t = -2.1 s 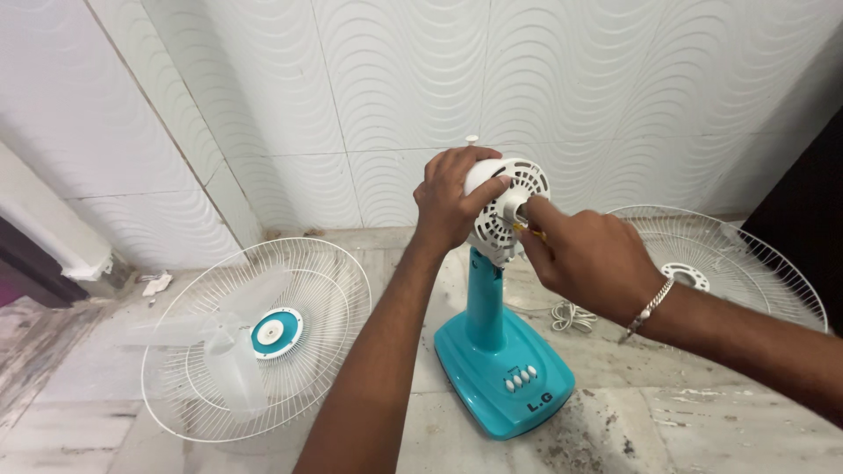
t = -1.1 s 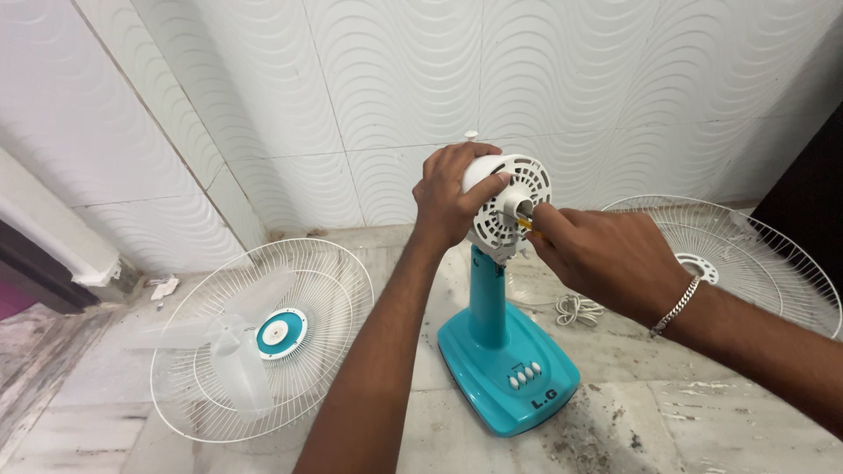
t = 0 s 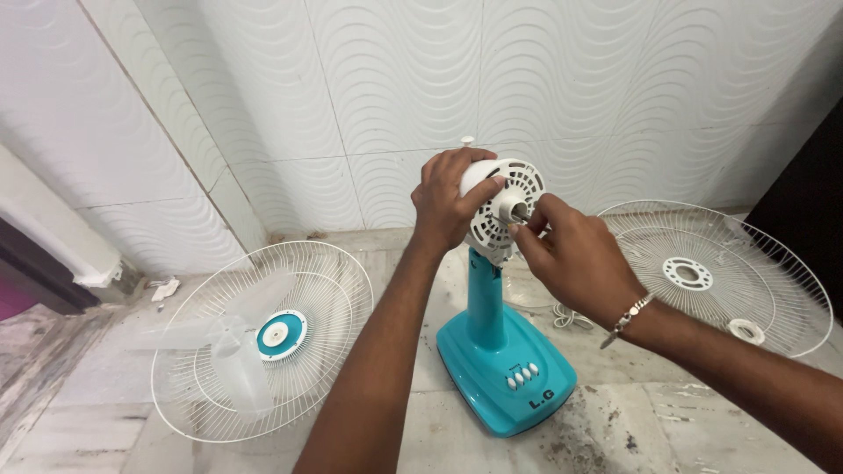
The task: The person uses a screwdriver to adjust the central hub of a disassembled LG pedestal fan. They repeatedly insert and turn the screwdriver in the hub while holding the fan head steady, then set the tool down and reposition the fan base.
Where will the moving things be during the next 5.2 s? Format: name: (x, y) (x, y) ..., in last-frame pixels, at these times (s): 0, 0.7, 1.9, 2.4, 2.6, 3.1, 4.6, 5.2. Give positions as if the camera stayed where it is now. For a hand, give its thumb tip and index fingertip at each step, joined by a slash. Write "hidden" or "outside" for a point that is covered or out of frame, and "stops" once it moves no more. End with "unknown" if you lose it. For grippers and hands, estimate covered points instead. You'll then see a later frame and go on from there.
yellow-handled screwdriver: (524, 226) (535, 225) (518, 223) (518, 214) (516, 212) (520, 205) (514, 216) (566, 223)
right hand: (514, 229)/(536, 235) (534, 240)/(559, 228) (554, 244)/(534, 223) (549, 224)/(523, 212) (552, 224)/(524, 209) (554, 222)/(528, 206) (544, 237)/(512, 219) (497, 212)/(522, 224)

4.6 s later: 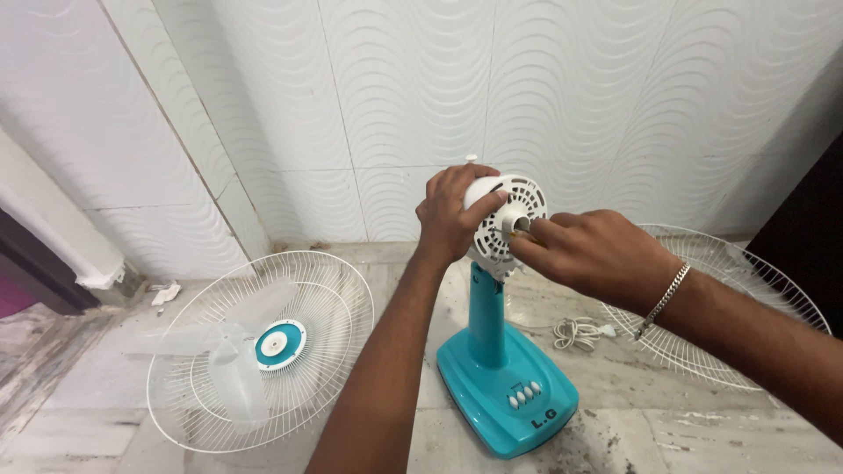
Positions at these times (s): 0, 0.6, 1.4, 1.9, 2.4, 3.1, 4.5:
yellow-handled screwdriver: (522, 234) (573, 243) (645, 256) (690, 373) (676, 362) (677, 358) (670, 410)
teal fan body with white motor head: (490, 308) (491, 308) (493, 304) (513, 306) (524, 308) stops
left hand: (504, 197)/(496, 180) (501, 195)/(490, 178) (500, 201)/(490, 180) (503, 204)/(497, 182) (513, 219)/(515, 186) (521, 226)/(519, 188) (523, 224)/(520, 186)
right hand: (550, 256)/(519, 236) (505, 229)/(528, 242) (658, 265)/(653, 268) (677, 377)/(683, 370) (671, 370)/(675, 371) (674, 371)/(680, 364) (692, 379)/(701, 377)

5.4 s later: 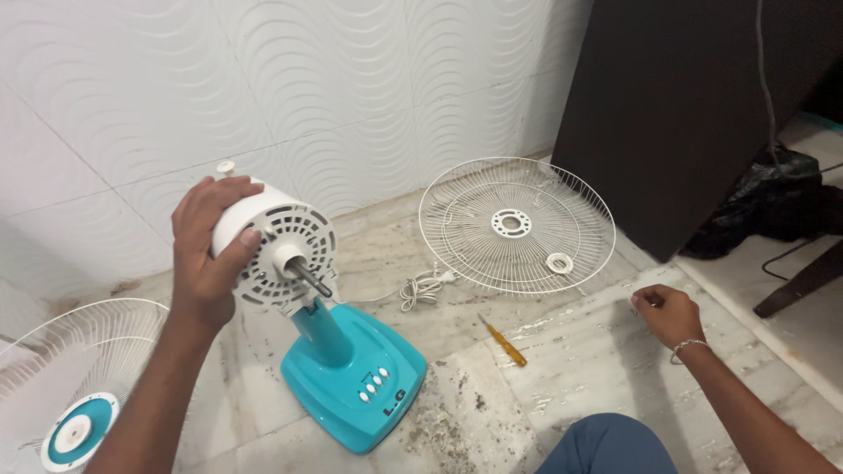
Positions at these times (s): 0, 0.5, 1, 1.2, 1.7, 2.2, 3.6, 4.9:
teal fan body with white motor head: (323, 330) (321, 329) (308, 338) (298, 337) (274, 342) (275, 340) (272, 338) (266, 342)
small metal screw: (634, 308) (636, 307) (587, 245) (539, 231) (371, 242) (266, 241) (244, 227) (251, 227)
left hand: (257, 238)/(255, 193) (255, 235)/(254, 192) (257, 239)/(254, 192) (258, 238)/(249, 191) (239, 238)/(241, 195) (226, 226)/(234, 189) (237, 219)/(235, 188) (237, 223)/(241, 196)
right hand: (637, 301)/(640, 298) (634, 311)/(638, 307) (586, 247)/(592, 246) (546, 229)/(549, 225) (390, 249)/(388, 234) (292, 244)/(293, 229) (265, 231)/(269, 216) (264, 233)/(278, 221)

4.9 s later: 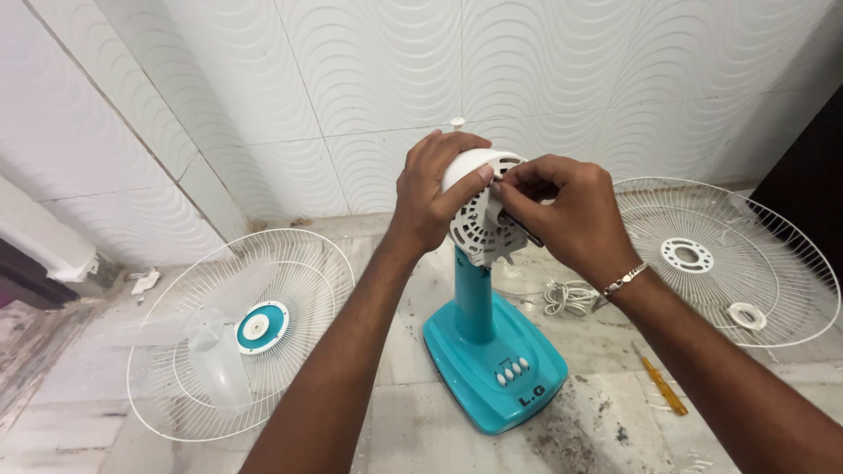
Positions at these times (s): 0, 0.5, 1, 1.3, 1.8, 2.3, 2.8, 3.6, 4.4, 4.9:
yellow-handled screwdriver: (661, 383) (661, 383) (661, 383) (661, 383) (654, 381) (639, 374) (689, 320) (603, 223) (564, 220) (553, 221)
teal fan body with white motor head: (476, 287) (478, 288) (482, 287) (488, 291) (494, 292) (491, 291) (492, 293) (480, 293) stops
right hand: (500, 189)/(510, 181) (523, 202)/(519, 184) (657, 296)/(654, 283) (683, 352)/(686, 344) (665, 395)/(682, 375) (650, 392)/(653, 381) (689, 343)/(689, 318) (587, 231)/(591, 209) (552, 224)/(559, 207) (542, 229)/(554, 212)

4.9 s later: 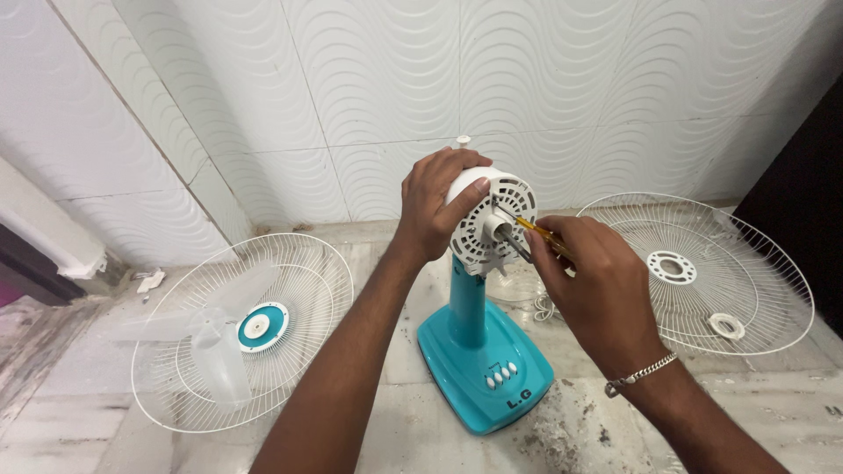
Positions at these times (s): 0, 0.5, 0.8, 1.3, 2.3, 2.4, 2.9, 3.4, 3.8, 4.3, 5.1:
yellow-handled screwdriver: (541, 234) (541, 232) (542, 231) (534, 223) (559, 238) (552, 237) (546, 234) (533, 227) (523, 217) (537, 222) (542, 232)
right hand: (533, 241)/(544, 226) (533, 240)/(544, 225) (535, 240)/(546, 225) (524, 233)/(551, 240) (555, 253)/(556, 240) (542, 250)/(551, 226) (536, 244)/(544, 222) (528, 245)/(540, 228) (517, 234)/(558, 251) (547, 207)/(531, 235) (537, 247)/(543, 225)

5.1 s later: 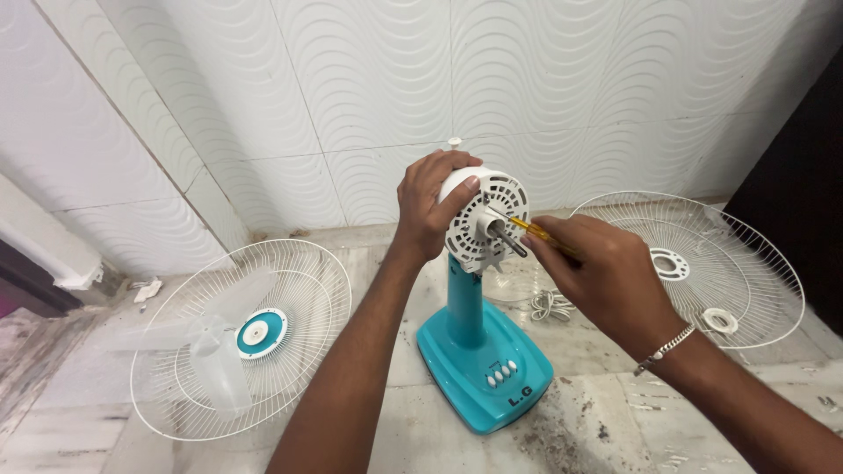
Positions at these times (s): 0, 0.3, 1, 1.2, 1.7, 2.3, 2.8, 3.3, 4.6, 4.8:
yellow-handled screwdriver: (535, 230) (532, 228) (525, 223) (525, 222) (516, 216) (533, 226) (541, 231) (530, 229) (543, 225) (537, 223)
right hand: (531, 246)/(536, 225) (529, 242)/(532, 221) (520, 238)/(535, 234) (516, 234)/(535, 236) (514, 228)/(545, 253) (531, 213)/(532, 237) (532, 238)/(546, 235) (522, 234)/(538, 231) (528, 231)/(542, 215) (523, 231)/(535, 213)

